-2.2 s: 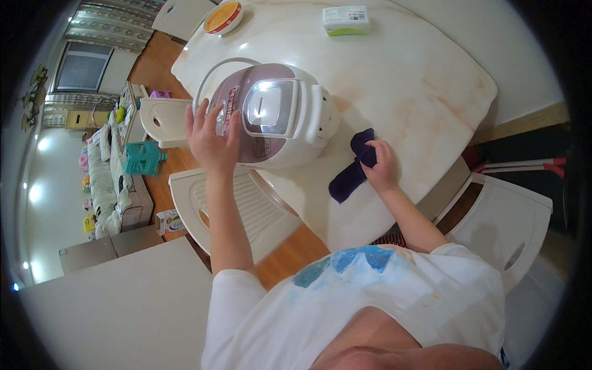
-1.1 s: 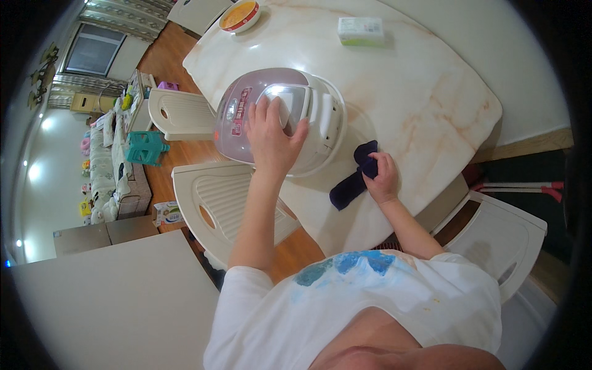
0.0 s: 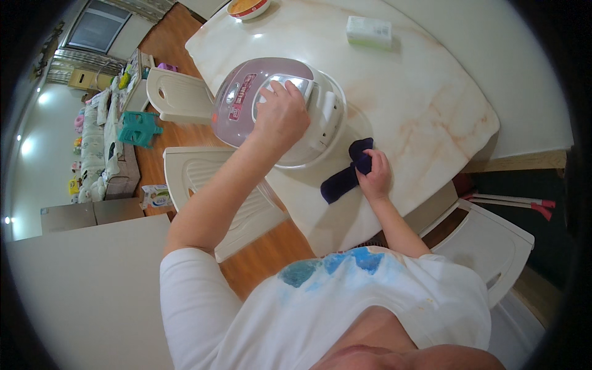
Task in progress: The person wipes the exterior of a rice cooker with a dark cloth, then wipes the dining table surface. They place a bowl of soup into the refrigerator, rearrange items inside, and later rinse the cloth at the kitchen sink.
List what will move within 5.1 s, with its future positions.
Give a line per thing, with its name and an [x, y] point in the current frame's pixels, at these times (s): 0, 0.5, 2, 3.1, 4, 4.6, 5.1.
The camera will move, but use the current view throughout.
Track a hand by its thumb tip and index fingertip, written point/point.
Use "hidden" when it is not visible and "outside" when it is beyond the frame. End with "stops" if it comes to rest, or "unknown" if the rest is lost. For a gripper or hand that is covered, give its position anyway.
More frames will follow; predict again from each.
white and silver steam vent cap: [285, 96] [294, 77] [229, 80] [250, 79] [252, 81] [284, 99] [286, 101]
dark purple cloth: [350, 172] [348, 172] [321, 122] [282, 96] [413, 150] [403, 160] [402, 162]
left hand: [290, 110]/[281, 92] [272, 76]/[268, 81] [222, 90]/[226, 93] [233, 84]/[242, 88] [243, 91]/[244, 95] [311, 111]/[293, 89] [304, 113]/[296, 92]
right hand: [359, 166]/[366, 152] [360, 165]/[367, 152] [312, 106]/[308, 94] [267, 73]/[268, 52] [425, 136]/[428, 128] [399, 169]/[408, 158] [398, 171]/[407, 159]

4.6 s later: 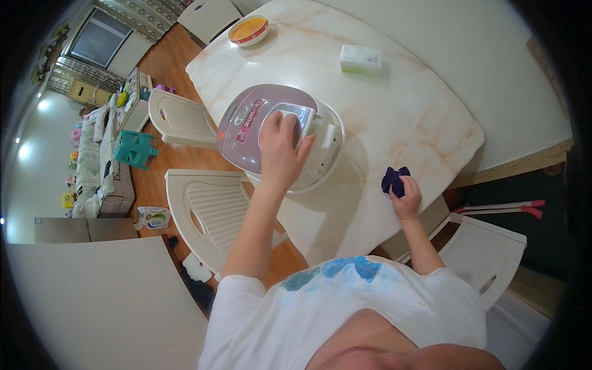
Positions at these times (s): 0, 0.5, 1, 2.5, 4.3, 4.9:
white and mauve rice cooker: [279, 137] [279, 137] [283, 137] [292, 121] [277, 130] [345, 132]
white and silver steam vent cap: [289, 127] [289, 131] [481, 126] stops
dark purple cloth: [395, 180] [394, 182] [394, 181] [303, 184] [311, 199] [309, 198]
left hand: [312, 138]/[296, 117] [304, 140]/[298, 120] [244, 129]/[232, 122] [333, 186]/[325, 178] [318, 210]/[314, 198] [313, 212]/[307, 199]
right hand: [391, 188]/[400, 178] [390, 191]/[398, 179] [392, 189]/[400, 178] [291, 106]/[291, 85] [286, 99]/[285, 104] [343, 60]/[356, 83]

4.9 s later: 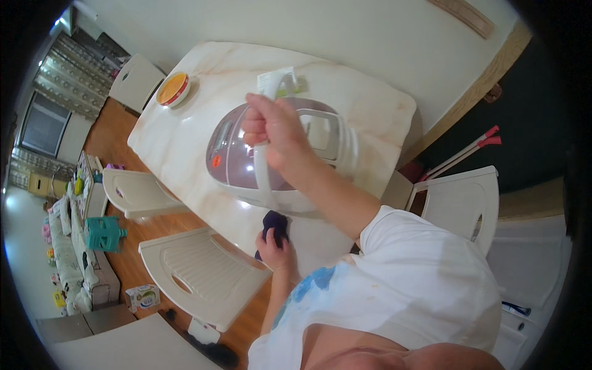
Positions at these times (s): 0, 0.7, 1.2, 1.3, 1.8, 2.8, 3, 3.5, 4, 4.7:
white and mauve rice cooker: [278, 155] [369, 100] stops
dark purple cloth: [274, 228] [271, 231] [273, 232] [273, 233] [276, 234] [225, 191] [211, 195] [286, 223] [268, 209] [273, 328]
white and green tissue pack: [279, 82] [279, 82] [279, 82] [279, 82] [276, 84] [278, 116] stops
left hand: [282, 239]/[272, 229] [279, 242]/[268, 232] [282, 244]/[270, 234] [282, 244]/[271, 234] [286, 243]/[275, 233] [235, 192]/[228, 182] [219, 192]/[211, 185] [302, 230]/[297, 213] [283, 210]/[275, 197] [281, 331]/[270, 326]
right hand: [247, 94]/[264, 110] [379, 51]/[384, 67] [426, 112]/[434, 127] [445, 99]/[450, 114] [271, 93]/[271, 77] [313, 159]/[309, 146] [313, 158]/[310, 146] [315, 158]/[311, 147] [312, 158]/[309, 147] [252, 209]/[248, 197]

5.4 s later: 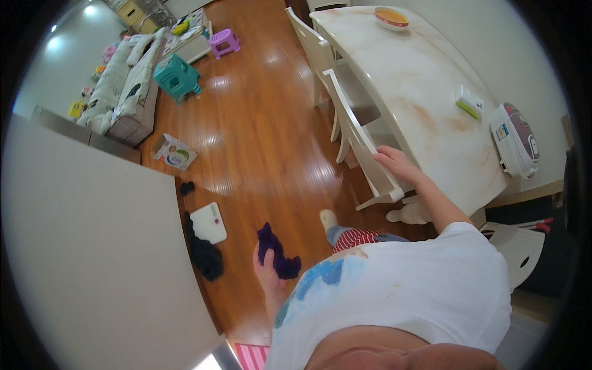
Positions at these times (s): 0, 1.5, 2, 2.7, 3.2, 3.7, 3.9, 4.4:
dark purple cloth: [276, 253] [384, 48] [373, 44] [378, 46] [301, 27] [329, 23] [352, 30] [362, 33]
left hand: [271, 250]/[263, 240] [226, 48]/[227, 41] [241, 38]/[243, 35] [248, 34]/[250, 33] [266, 27]/[268, 27] [286, 26]/[289, 26] [296, 20]/[299, 19] [323, 11]/[330, 12]
right hand: [373, 157]/[372, 158] [372, 35]/[381, 36] [364, 38]/[372, 35] [366, 39]/[377, 38] [292, 17]/[300, 18] [326, 8]/[335, 13] [349, 12]/[358, 21] [315, 29]/[324, 33]

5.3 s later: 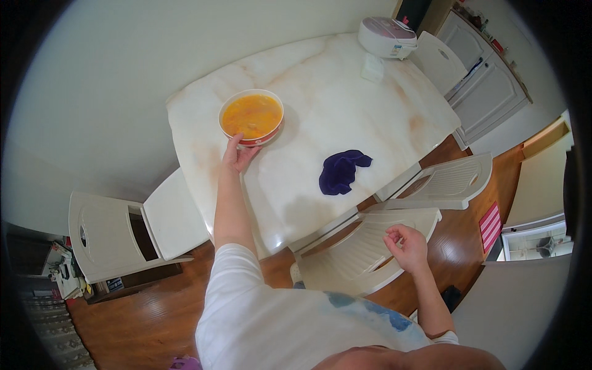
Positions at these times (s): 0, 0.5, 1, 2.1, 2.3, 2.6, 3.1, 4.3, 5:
red and white bowl of soup: [252, 117] [258, 129] [288, 155] [460, 347] [460, 359] outside outside outside hidden
left hand: [240, 133]/[246, 133] [247, 151]/[252, 146] [257, 180]/[267, 174] [434, 338]/[433, 308] [443, 346]/[444, 326] [444, 359]/[442, 350] outside outside outside
right hand: [387, 240]/[391, 233] [387, 240]/[390, 235] [385, 237]/[390, 232] [458, 356]/[454, 332] [452, 368]/[451, 351] outside outside outside outside

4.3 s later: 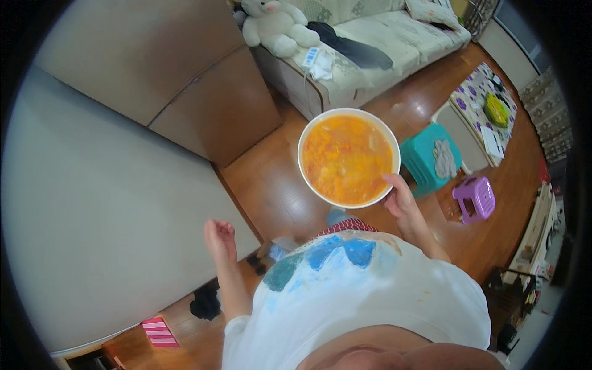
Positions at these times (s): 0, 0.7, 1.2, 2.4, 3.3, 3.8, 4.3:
red and white bowl of soup: [349, 158] [325, 88] [324, 83] [329, 96] [398, 152] [398, 163] [324, 131]
bronze upper refrigerator door: [134, 51] [134, 51] [137, 36] [149, 44] [219, 11] outside outside
left hand: [208, 222]/[217, 223] [172, 162]/[185, 158] [110, 120]/[118, 116] [115, 151]/[124, 148] [259, 89]/[253, 88] [338, 50]/[330, 40] [255, 83]/[251, 75]
right hand: [383, 173]/[373, 166] [357, 96]/[346, 92] [346, 96]/[342, 94] [353, 114]/[351, 110] [418, 180]/[408, 170] [423, 190]/[409, 179] [356, 148]/[343, 137]

